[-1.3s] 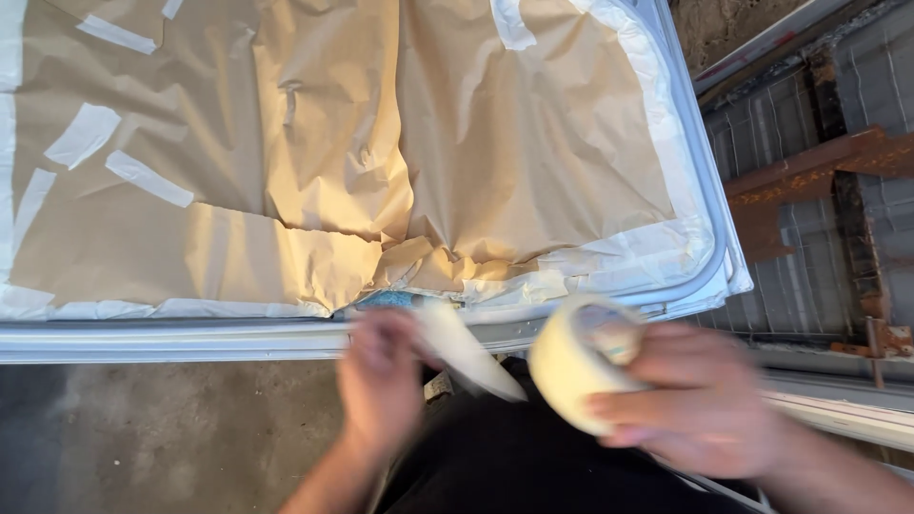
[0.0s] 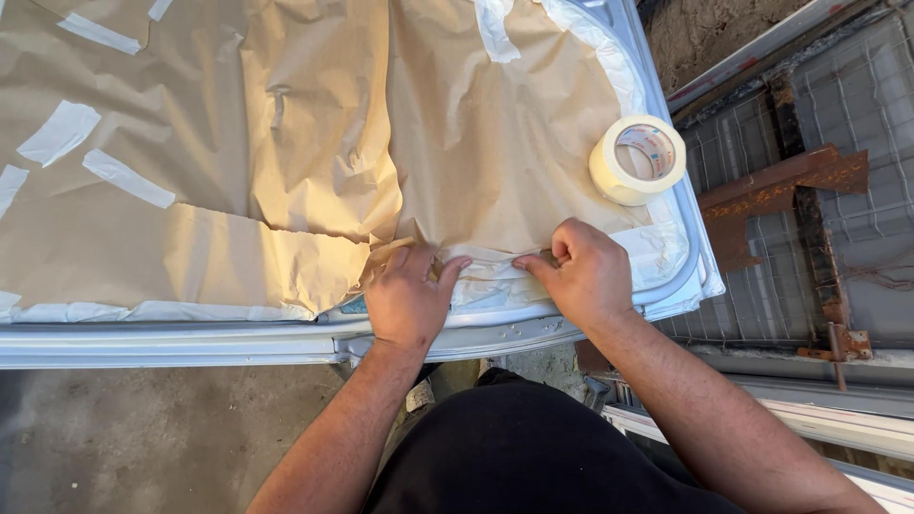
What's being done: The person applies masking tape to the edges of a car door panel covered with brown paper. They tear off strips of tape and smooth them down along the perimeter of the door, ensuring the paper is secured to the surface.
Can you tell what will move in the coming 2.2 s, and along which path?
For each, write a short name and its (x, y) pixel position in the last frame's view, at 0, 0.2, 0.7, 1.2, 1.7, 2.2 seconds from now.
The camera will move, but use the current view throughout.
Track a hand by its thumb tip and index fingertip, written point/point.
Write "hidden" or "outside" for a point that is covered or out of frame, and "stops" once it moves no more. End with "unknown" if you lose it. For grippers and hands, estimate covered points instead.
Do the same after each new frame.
left hand: (467, 257)/(436, 250) (475, 279)/(482, 259) (477, 289)/(460, 262) (492, 289)/(485, 270) (519, 273)/(490, 256) (530, 283)/(526, 272)
right hand: (522, 263)/(561, 259) (516, 280)/(507, 271) (511, 270)/(487, 254) (538, 257)/(542, 251) (579, 242)/(571, 232) (633, 249)/(629, 246)

